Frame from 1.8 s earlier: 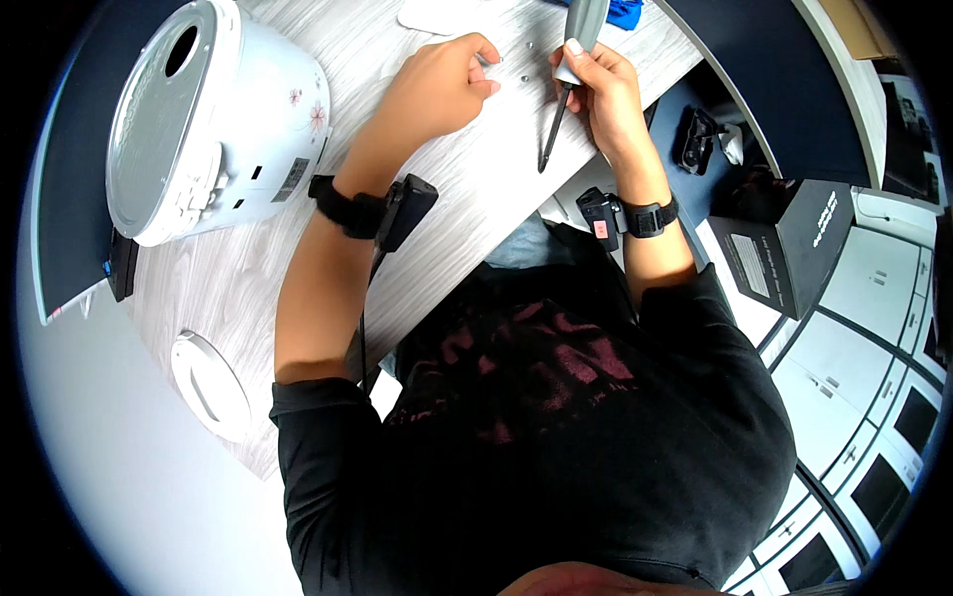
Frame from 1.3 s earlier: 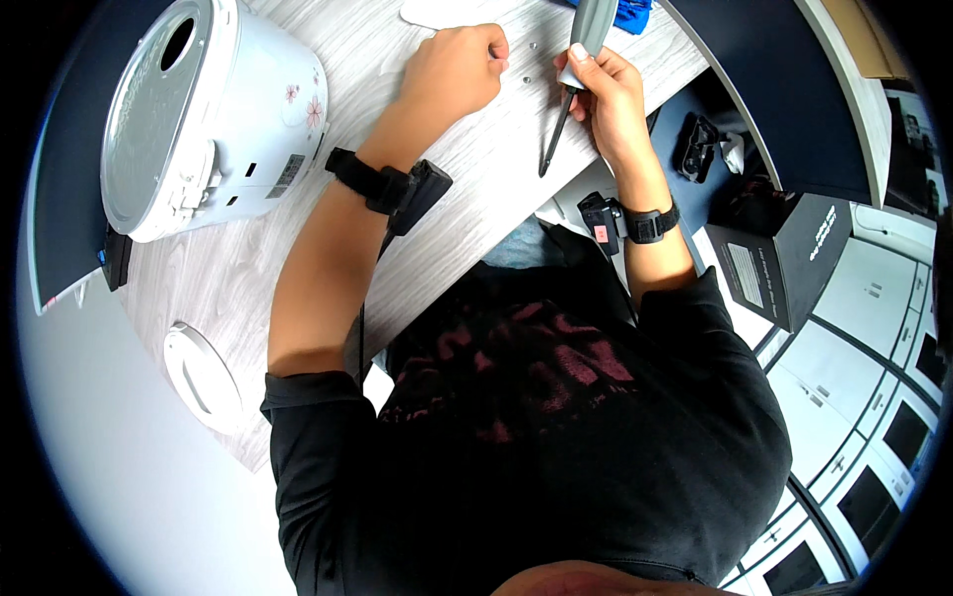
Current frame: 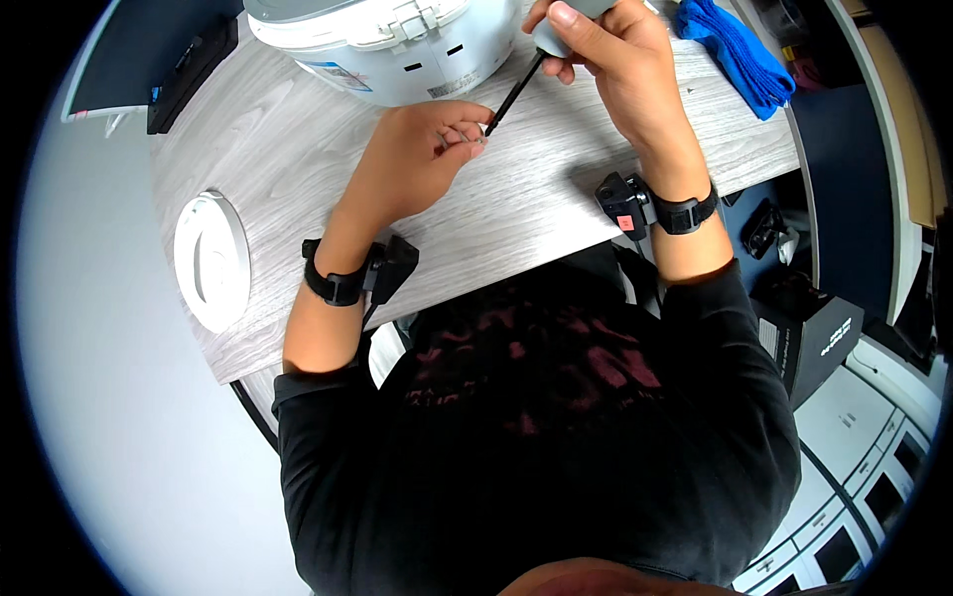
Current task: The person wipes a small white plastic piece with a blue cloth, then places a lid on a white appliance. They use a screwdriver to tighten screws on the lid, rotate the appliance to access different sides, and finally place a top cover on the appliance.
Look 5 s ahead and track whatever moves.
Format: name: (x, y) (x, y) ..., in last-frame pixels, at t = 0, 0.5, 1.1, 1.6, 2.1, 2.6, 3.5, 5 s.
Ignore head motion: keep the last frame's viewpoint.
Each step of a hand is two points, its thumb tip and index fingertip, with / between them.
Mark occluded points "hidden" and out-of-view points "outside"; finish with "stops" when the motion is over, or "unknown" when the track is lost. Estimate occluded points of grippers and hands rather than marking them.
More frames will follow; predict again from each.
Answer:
gray-handled screwdriver: (554, 34) (534, 42) (535, 44) outside outside outside hidden hidden
small metal screw: (484, 137) (471, 138) (471, 140) (430, 109) outside outside hidden hidden
left hand: (473, 147)/(482, 118) (469, 147)/(479, 118) (473, 146)/(478, 126) (432, 111)/(432, 76) outside outside outside outside
right hand: (554, 9)/outside (527, 18)/(514, 2) (527, 27)/outside outside unknown

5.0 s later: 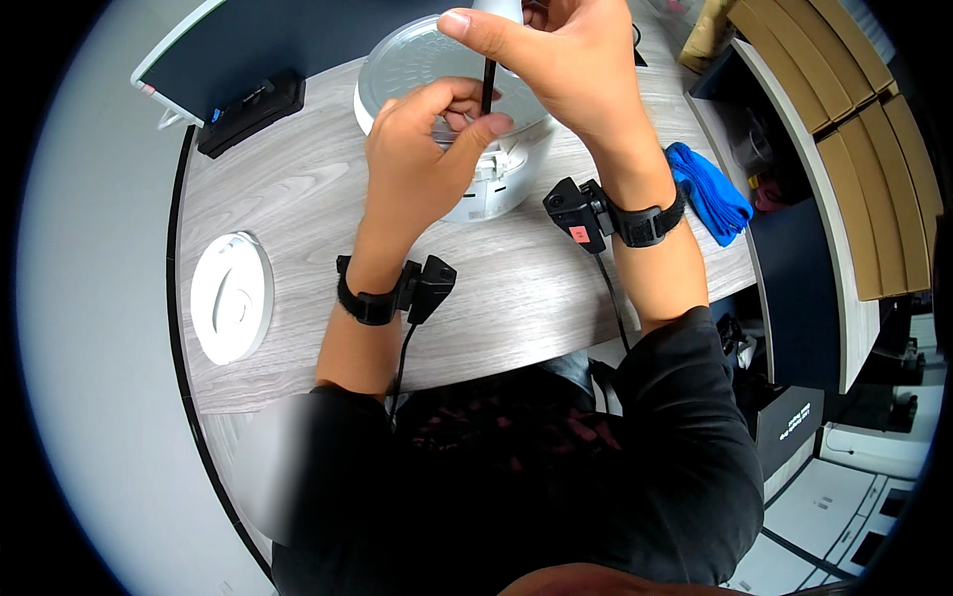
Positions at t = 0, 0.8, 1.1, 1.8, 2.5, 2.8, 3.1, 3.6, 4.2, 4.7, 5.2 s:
gray-handled screwdriver: (496, 18) (479, 24) (497, 18) (486, 57) (525, 142) (530, 148) (551, 130) (643, 154) (713, 234) (699, 223) (588, 165)
white rice cooker: (469, 116) (469, 116) (469, 116) (469, 116) (458, 122) (451, 122) stops
small metal screw: (653, 247) (653, 247) (653, 247) (653, 247) (653, 247) (653, 247) (653, 247) (653, 247) (653, 247) (593, 244) (506, 240)
left hand: (500, 114)/(495, 109) (492, 113)/(494, 111) (492, 108)/(497, 105) (489, 111)/(498, 103) (393, 149)/(390, 100) (427, 171)/(404, 126) (463, 173)/(430, 132) (510, 186)/(500, 164) (642, 253)/(643, 237) (634, 244)/(632, 238) (499, 239)/(502, 227)
right hand: (450, 25)/outside (442, 22)/outside (467, 26)/outside (454, 22)/outside (514, 121)/(498, 105) (512, 139)/(503, 120) (536, 117)/(528, 99) (643, 136)/(632, 127) (715, 218)/(710, 222) (697, 206)/(691, 210) (595, 138)/(590, 122)

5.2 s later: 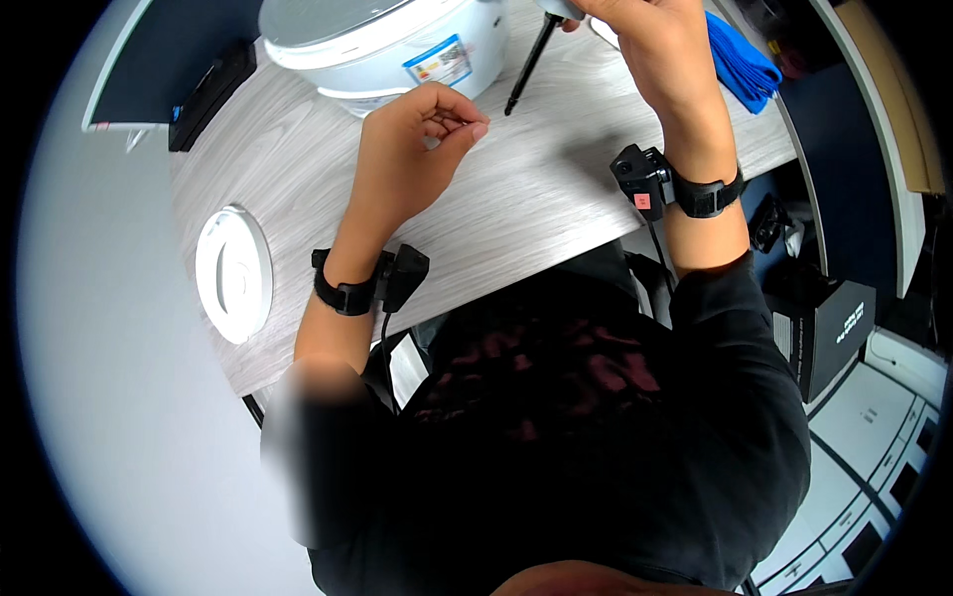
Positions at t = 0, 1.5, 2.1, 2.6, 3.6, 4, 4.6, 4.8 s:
gray-handled screwdriver: (558, 9) outside outside outside outside outside outside outside
small metal screw: (487, 124) (373, 11) (378, 12) hidden hidden hidden hidden hidden
left hand: (482, 126)/(482, 111) (380, 16)/outside (382, 18)/outside outside outside outside outside outside

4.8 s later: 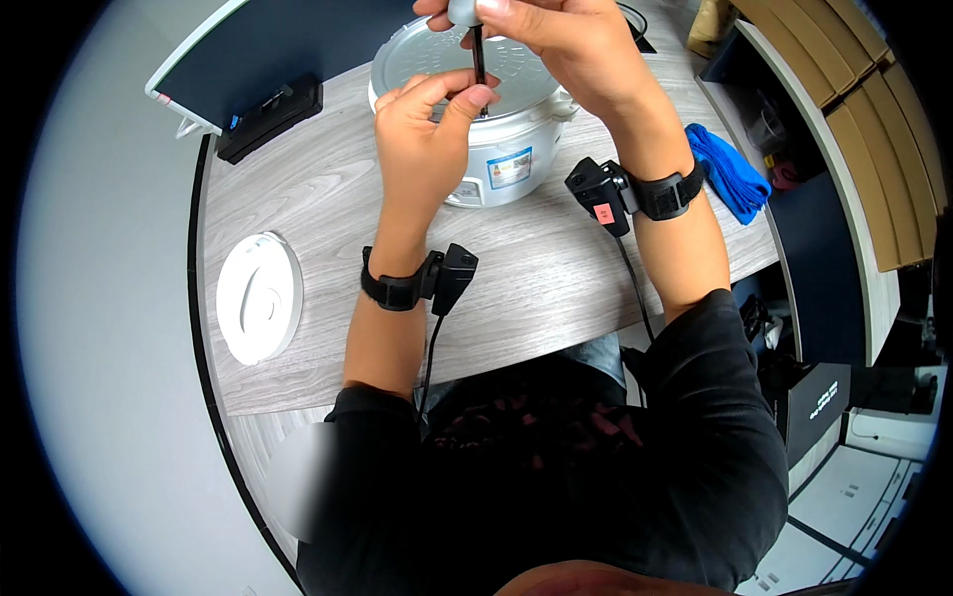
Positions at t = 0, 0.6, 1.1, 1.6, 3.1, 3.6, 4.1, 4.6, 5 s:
gray-handled screwdriver: (468, 12) (483, 35) (510, 7) (544, 101) (743, 199) (722, 180) (617, 122) (589, 116) (588, 119)
small metal screw: hidden hidden hidden hidden hidden hidden (544, 202) (525, 203) (526, 211)
left hand: (484, 89)/(484, 82) (484, 87)/(491, 81) (460, 135)/(449, 67) (434, 154)/(419, 108) (652, 195)/(651, 184) (635, 195)/(630, 194) (545, 207)/(548, 190) (526, 207)/(533, 186) (528, 217)/(535, 189)
right hand: (470, 6)/outside (455, 13)/outside outside (532, 93)/(527, 85) (730, 192)/(736, 189) (711, 172)/(717, 162) (621, 107)/(628, 68) (589, 100)/(590, 50) (591, 107)/(583, 51)

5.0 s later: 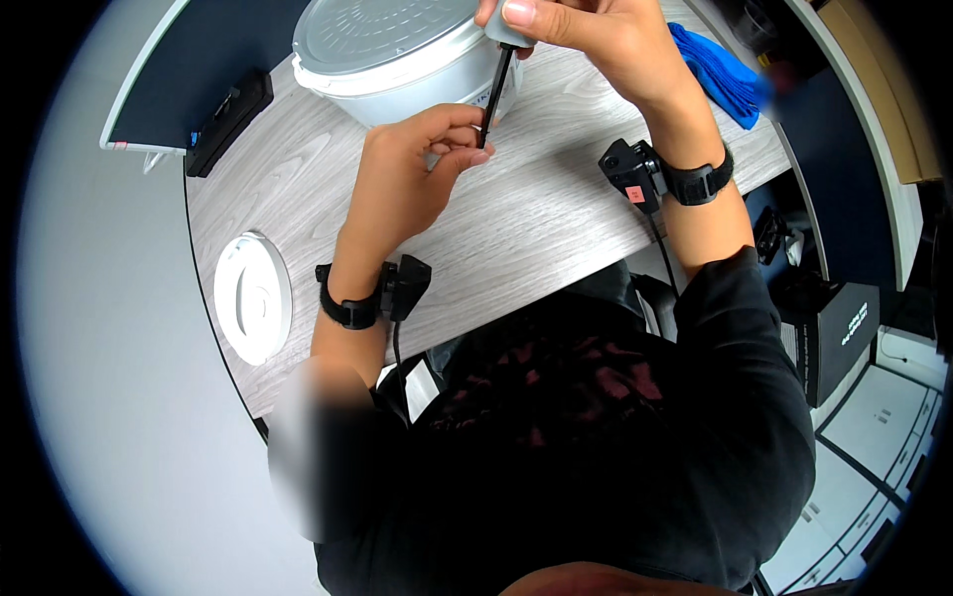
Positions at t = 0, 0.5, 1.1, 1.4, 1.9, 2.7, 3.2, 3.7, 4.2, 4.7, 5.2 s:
gray-handled screwdriver: (511, 27) outside outside outside outside outside outside outside outside outside outside
small metal screw: (481, 148) (429, 88) (407, 47) (406, 49) hidden hidden hidden hidden hidden hidden hidden
left hand: (485, 153)/(485, 121) (431, 94)/(423, 62) (411, 48)/(396, 14) (410, 50)/(395, 18) (411, 33)/(408, 30) (404, 27)/(407, 30) (407, 33)/(403, 26) (404, 25)/(414, 19) (398, 27)/(422, 21) (416, 30)/(407, 23) (438, 32)/(418, 15)
right hand: (505, 11)/outside outside outside outside outside outside outside outside outside outside outside

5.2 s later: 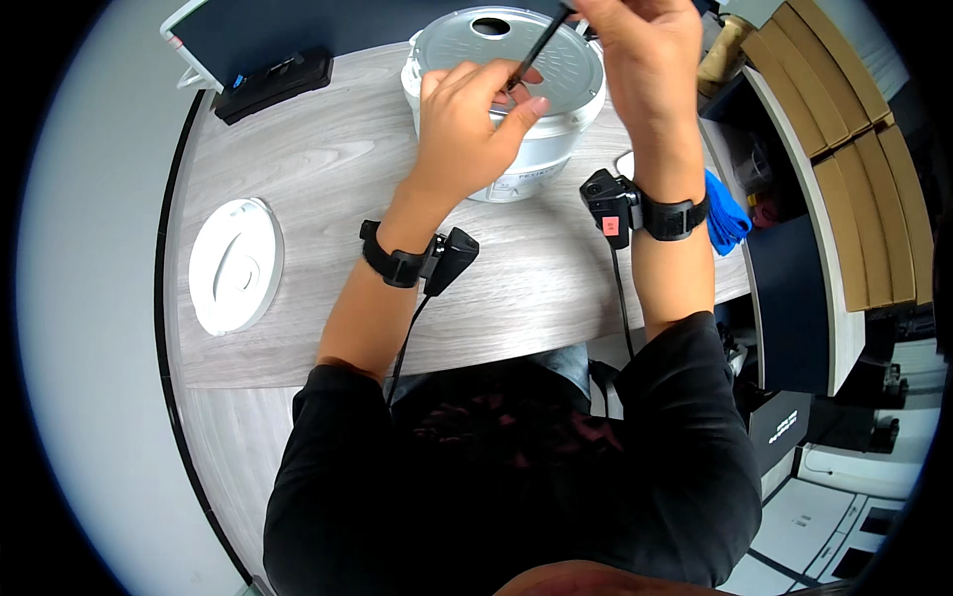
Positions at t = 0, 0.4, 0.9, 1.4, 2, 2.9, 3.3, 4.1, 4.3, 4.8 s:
gray-handled screwdriver: (566, 9) (612, 84) (657, 101) (653, 112) (665, 169) (542, 179) (580, 170) (601, 183) stops
white rice cooker: (506, 101) (506, 102) (502, 104) (473, 96) (491, 98) stops
small white plastic piece: (624, 162) (624, 162) (624, 162) (624, 162) hidden hidden hidden (625, 172) (626, 173) (587, 152)
left hand: (543, 107)/(531, 85) (515, 132)/(516, 104) (473, 124)/(479, 105) (402, 86)/(433, 65) (459, 110)/(458, 78) (546, 422)/(600, 338) (543, 417)/(564, 369) (551, 225)/(558, 213) (544, 225)/(550, 213) (505, 201)/(511, 177)
right hand: outside (607, 66)/(597, 53) (635, 75)/(613, 65) (587, 76)/(566, 55) (562, 116)/(543, 91) (572, 142)/(583, 146) (565, 151)/(579, 160) (609, 148)/(626, 146) (611, 147)/(629, 144) (610, 156)/(608, 133)

